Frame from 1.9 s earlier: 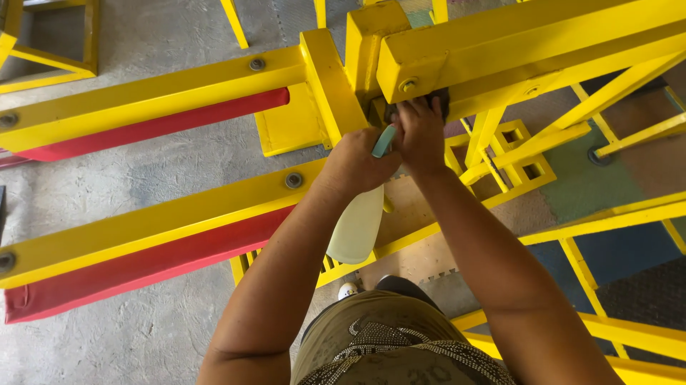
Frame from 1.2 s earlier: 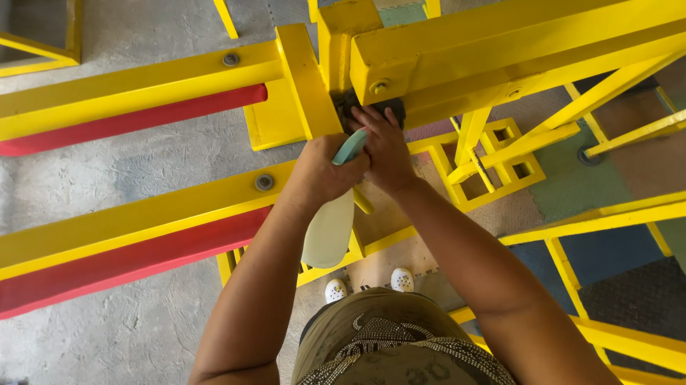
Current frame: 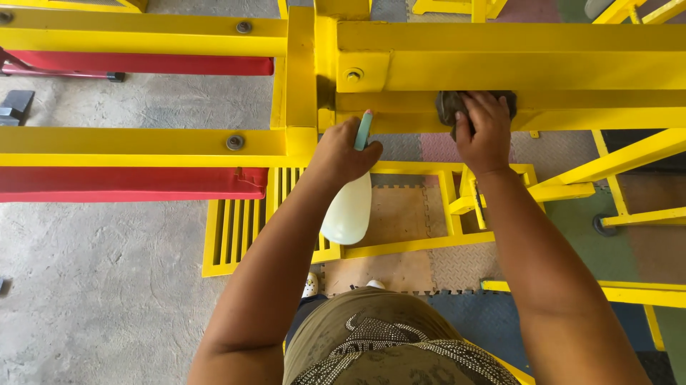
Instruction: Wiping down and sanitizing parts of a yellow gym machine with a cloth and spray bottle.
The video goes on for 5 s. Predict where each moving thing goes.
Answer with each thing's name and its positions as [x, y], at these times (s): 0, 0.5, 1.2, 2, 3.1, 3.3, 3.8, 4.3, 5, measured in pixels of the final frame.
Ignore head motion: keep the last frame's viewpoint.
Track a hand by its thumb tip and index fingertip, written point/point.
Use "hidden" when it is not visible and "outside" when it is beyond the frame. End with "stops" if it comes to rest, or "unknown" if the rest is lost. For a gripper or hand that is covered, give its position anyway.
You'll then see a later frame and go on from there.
translucent spray bottle with teal trigger head: [352, 192] [373, 189] [345, 242] [368, 265] [398, 239] [394, 238] [375, 221] [367, 223] [400, 219]
dark gray cleaning cloth: [475, 107] [450, 109] [440, 133] [439, 150] [410, 130] [428, 130] [479, 121] [433, 118] [460, 119]
left hand: [377, 145]/[359, 138] [395, 130]/[374, 133] [368, 197]/[348, 191] [385, 216]/[371, 212] [414, 187]/[402, 182] [417, 189]/[405, 180] [393, 171]/[380, 169] [389, 172]/[383, 158] [429, 173]/[421, 164]
right hand: [461, 112]/[461, 93] [438, 113]/[438, 95] [422, 141]/[423, 125] [442, 191]/[424, 163] [408, 157]/[390, 142] [429, 152]/[408, 138] [452, 132]/[461, 104] [412, 126]/[417, 107] [443, 129]/[443, 110]

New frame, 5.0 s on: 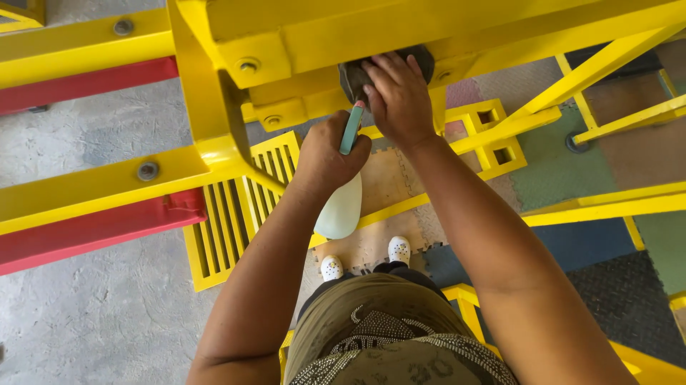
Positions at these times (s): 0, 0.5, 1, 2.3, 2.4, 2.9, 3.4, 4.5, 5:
translucent spray bottle with teal trigger head: [344, 192] [350, 189] [352, 189] [316, 197] [315, 197] [286, 198] [278, 204] [279, 211] [225, 216]
dark gray cleaning cloth: [385, 72] [480, 59] [466, 67] [455, 60] [432, 62] [343, 92] [299, 98] [294, 64] hidden
left hand: [362, 138]/[353, 131] [367, 134]/[358, 129] [370, 138]/[356, 136] [326, 149]/[315, 149] [325, 150]/[314, 150] [293, 147]/[282, 145] [281, 151]/[272, 148] [262, 153]/[253, 155] [203, 162]/[196, 151]
right hand: [369, 87]/[366, 65] [458, 50]/[458, 39] [447, 74]/[449, 49] [418, 77]/[454, 54] [399, 80]/[437, 57] [316, 122]/[335, 88] [285, 127]/[285, 99] [299, 84]/[291, 78] unknown

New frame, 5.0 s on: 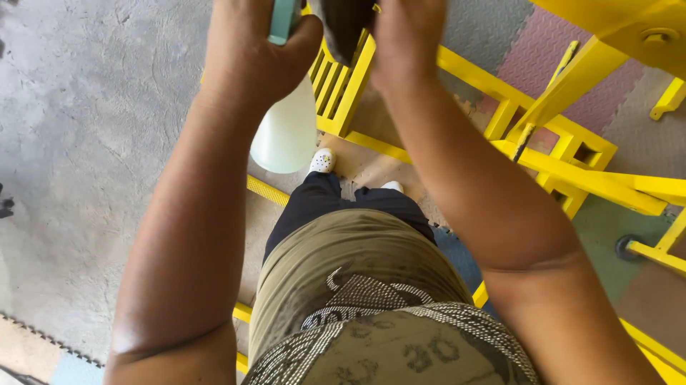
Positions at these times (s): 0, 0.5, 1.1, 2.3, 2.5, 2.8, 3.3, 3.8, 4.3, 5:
translucent spray bottle with teal trigger head: [287, 112] [255, 125] [278, 116] [272, 155] [279, 160] [281, 165] [313, 144] [357, 120] [337, 109] [349, 119]
dark gray cleaning cloth: hidden hidden hidden [330, 19] [336, 57] [328, 39] [406, 112] outside outside outside
left hand: [300, 24]/[299, 2] [257, 43]/[248, 35] [301, 33]/[294, 3] [290, 80]/[279, 66] [307, 91]/[291, 78] [311, 95]/[297, 79] [363, 79]/[361, 42] [437, 20]/outside [408, 12]/outside [430, 46]/outside

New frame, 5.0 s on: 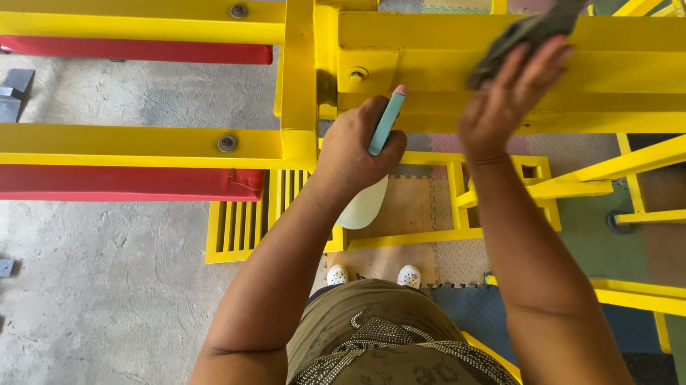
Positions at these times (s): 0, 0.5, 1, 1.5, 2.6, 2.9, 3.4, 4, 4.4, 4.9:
translucent spray bottle with teal trigger head: [367, 190] [384, 196] [405, 199] [434, 194] [271, 187] [232, 177] [250, 155] [239, 152] [240, 149] [300, 147]
dark gray cleaning cloth: [527, 38] [478, 72] [623, 73] [517, 79] [328, 38] [295, 55] [442, 41] [266, 19] [343, 49] [417, 42]
left hand: [398, 138]/[390, 112] [419, 143]/[413, 119] [440, 147]/[433, 123] [463, 142]/[452, 119] [286, 117]/[276, 95] [250, 98]/[243, 76] [270, 81]/[260, 73] [261, 80]/[251, 63] [267, 78]/[257, 67] [342, 86]/[330, 78]
right hand: [487, 87]/[513, 45] [470, 101]/[466, 76] [579, 102]/[619, 71] [514, 104]/[510, 87] [316, 68]/[298, 28] [285, 70]/[261, 39] [441, 57]/[425, 29] [270, 32]/[269, 3] [317, 95]/[319, 47] [379, 75]/[385, 28]

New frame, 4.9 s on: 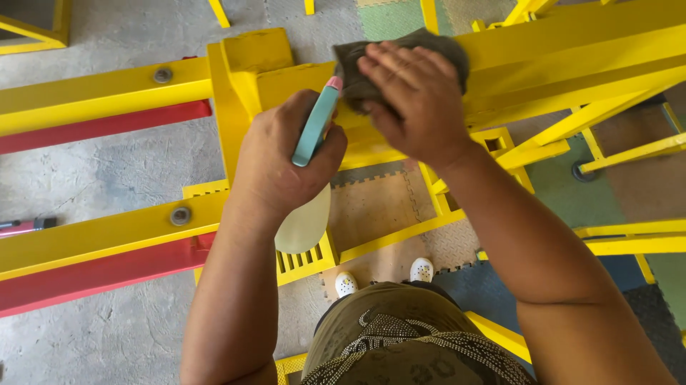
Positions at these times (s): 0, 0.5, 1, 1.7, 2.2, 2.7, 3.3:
translucent spray bottle with teal trigger head: [307, 203] [375, 187] [421, 183] [407, 184] [417, 172] [459, 143] [450, 150]
dark gray cleaning cloth: [400, 66] [606, 38] [505, 51] [439, 58] [596, 21] [607, 13] [575, 17]
left hand: [337, 131]/[321, 125] [418, 114]/[408, 101] [460, 106]/[442, 100] [431, 99]/[415, 98] [452, 95]/[433, 92] [498, 60]/[487, 17] [474, 64]/[456, 18]
right hand: [367, 107]/[363, 60] [577, 46]/[579, 34] [467, 82]/[471, 47] [405, 87]/[397, 52] [559, 25]/[568, 5] [567, 25]/outside [548, 20]/outside

